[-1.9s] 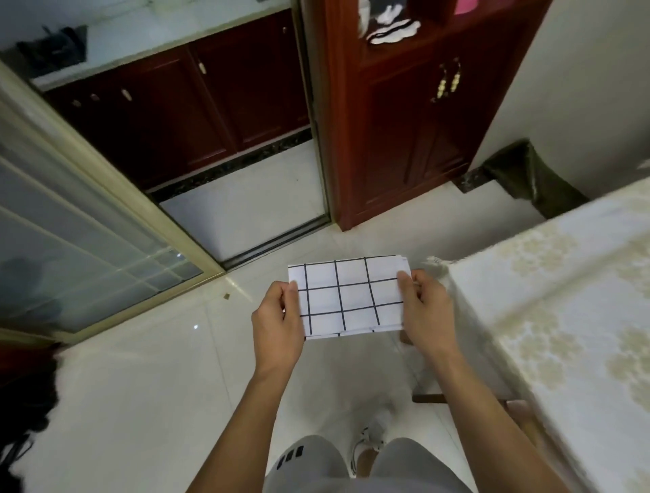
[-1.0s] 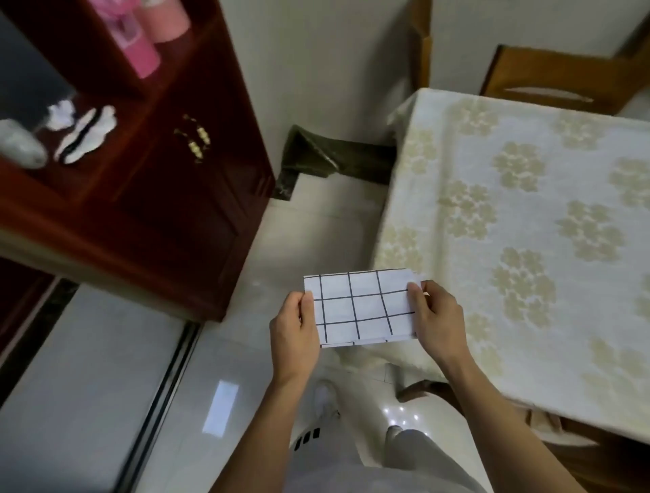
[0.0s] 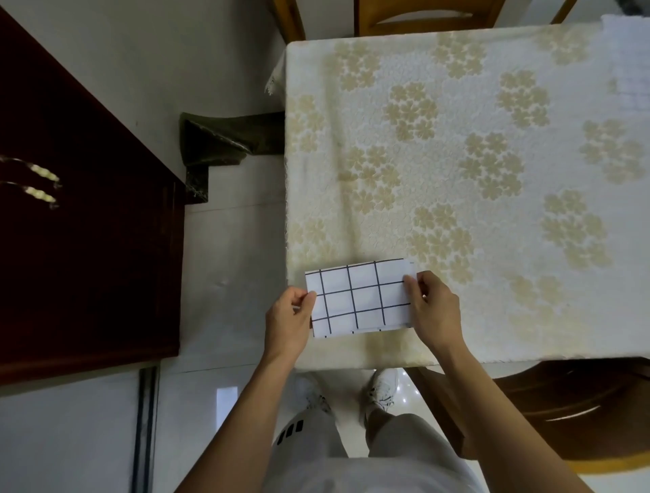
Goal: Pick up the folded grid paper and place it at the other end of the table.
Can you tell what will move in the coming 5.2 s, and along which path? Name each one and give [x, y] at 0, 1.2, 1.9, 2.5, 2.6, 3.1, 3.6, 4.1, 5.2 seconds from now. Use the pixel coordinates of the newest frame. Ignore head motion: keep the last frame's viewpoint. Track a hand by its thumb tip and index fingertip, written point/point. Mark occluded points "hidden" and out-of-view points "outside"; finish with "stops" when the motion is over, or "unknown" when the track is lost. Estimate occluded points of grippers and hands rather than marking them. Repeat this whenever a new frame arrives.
left hand: [310, 295]/[310, 306] [320, 271]/[309, 254] [343, 261]/[324, 198] [421, 270]/[424, 195] [442, 282]/[453, 204] outside outside outside outside
right hand: [410, 277]/[408, 293] [405, 264]/[416, 254] [386, 251]/[403, 191] [486, 277]/[529, 208] [514, 302]/[563, 232] outside outside unknown

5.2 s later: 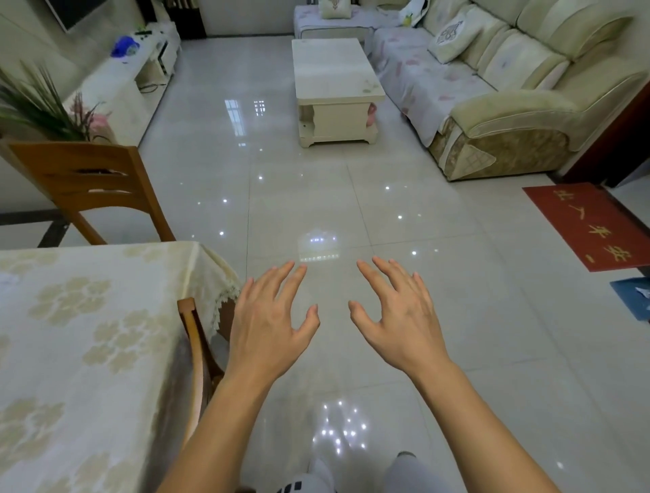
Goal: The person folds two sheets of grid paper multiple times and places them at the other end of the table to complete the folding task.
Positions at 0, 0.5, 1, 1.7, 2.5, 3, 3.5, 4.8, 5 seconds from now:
left hand: [312, 307]/[301, 268] [314, 216]/[303, 194] [332, 143]/[320, 131] [280, 111]/[270, 102] [205, 78]/[193, 72] [180, 58]/[165, 53] [140, 60]/[122, 60] outside outside
right hand: [356, 304]/[361, 263] [336, 207]/[340, 185] [351, 132]/[351, 122] [297, 100]/[296, 92] [216, 71]/[213, 67] [188, 48]/[180, 47] [149, 55]/[138, 57] outside outside

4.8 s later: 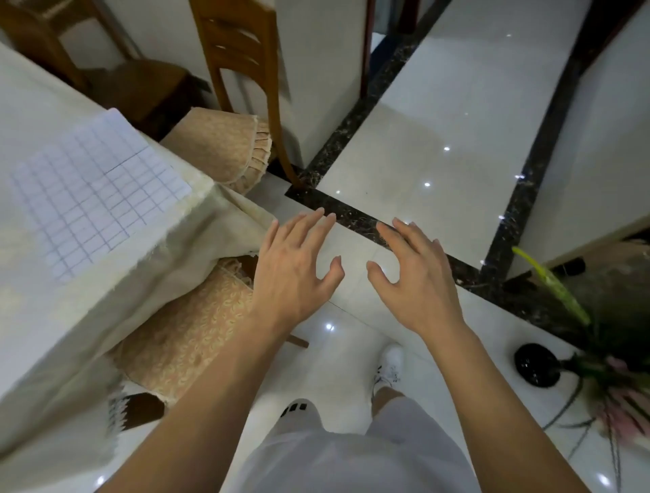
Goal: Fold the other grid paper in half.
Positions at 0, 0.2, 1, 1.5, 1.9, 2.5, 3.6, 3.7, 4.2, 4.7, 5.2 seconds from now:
white grid paper: [99, 191] [99, 191] [99, 191] [99, 191] [99, 191] [99, 191] [78, 180] [79, 180] [73, 173] [86, 179] [79, 149]
left hand: [338, 257]/[328, 215] [353, 221]/[336, 184] [225, 172]/[196, 154] [153, 166]/[126, 158] [116, 162]/[83, 161] [104, 187]/[74, 193] [109, 251]/[101, 240] [108, 250]/[100, 239] [96, 246]/[91, 229] [115, 229]/[102, 226] [102, 200]/[79, 189]
right hand: [372, 264]/[382, 227] [383, 217]/[384, 183] [247, 157]/[233, 136] [169, 145]/[151, 129] [126, 134]/[105, 128] [100, 147]/[82, 153] [143, 217]/[125, 214] [153, 213]/[125, 214] [123, 196]/[112, 198] [167, 188]/[137, 188] [131, 135]/[115, 138]

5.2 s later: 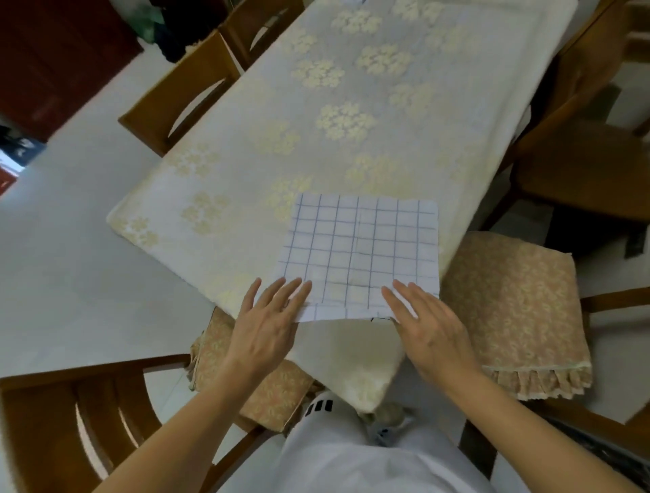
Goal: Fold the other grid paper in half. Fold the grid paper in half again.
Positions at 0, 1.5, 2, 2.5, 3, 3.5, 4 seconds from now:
left hand: [290, 318]/[302, 286] [333, 227]/[335, 207] [326, 230]/[326, 213] [338, 240]/[335, 218] [347, 266]/[347, 239] [321, 263]/[315, 237] [282, 269]/[272, 261]
right hand: [397, 318]/[391, 292] [397, 223]/[410, 207] [392, 222]/[403, 204] [383, 230]/[396, 209] [353, 262]/[363, 233] [399, 256]/[417, 232] [364, 239]/[357, 229]

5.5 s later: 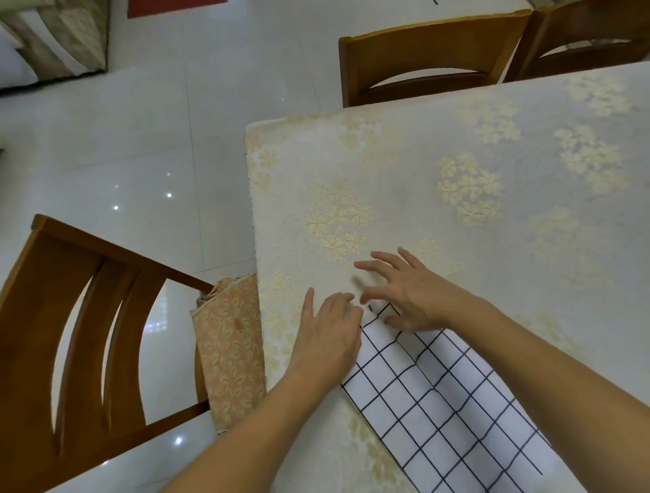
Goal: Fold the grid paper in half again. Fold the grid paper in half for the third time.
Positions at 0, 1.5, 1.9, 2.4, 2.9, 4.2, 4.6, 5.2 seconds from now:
white grid paper: [447, 401] [369, 353] [365, 362] [369, 360] [371, 360] [370, 364] [370, 357] [374, 354]
left hand: [351, 332]/[351, 319] [371, 433]/[370, 424] [352, 375]/[357, 334] [356, 365]/[348, 321] [353, 365]/[333, 319] [385, 327]/[400, 292] [386, 302]/[406, 275] [405, 309]/[419, 297]
right hand: [385, 322]/[360, 300] [437, 407]/[414, 382] [383, 363]/[390, 324] [367, 327]/[378, 292] [363, 331]/[386, 291] [431, 348]/[450, 323] [425, 340]/[446, 333] [428, 334]/[441, 333]

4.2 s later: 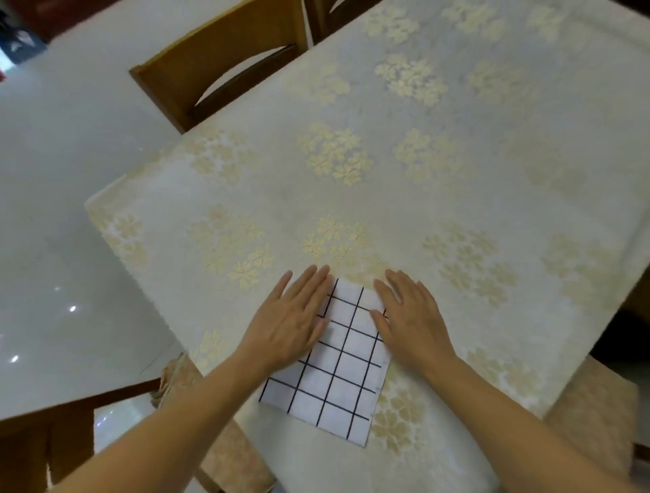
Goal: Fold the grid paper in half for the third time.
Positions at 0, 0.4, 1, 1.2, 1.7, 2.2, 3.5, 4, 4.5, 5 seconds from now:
white grid paper: [333, 358] [330, 351] [331, 347] [332, 344] [336, 312] [357, 293] stops
left hand: [327, 317]/[324, 278] [316, 294]/[321, 259] [336, 290]/[342, 271] [335, 289]/[343, 273] [341, 254]/[348, 245] [331, 262]/[340, 252] [344, 295]/[344, 256] [333, 294]/[327, 253] [301, 285]/[297, 281] [309, 285]/[302, 287]
right hand: [374, 310]/[379, 278] [367, 305]/[380, 288] [366, 299]/[375, 291] [370, 299]/[374, 288] [379, 264]/[373, 257] [388, 276]/[382, 256] [357, 302]/[381, 267] [365, 305]/[400, 272] [401, 304]/[417, 309] [396, 302]/[399, 309]

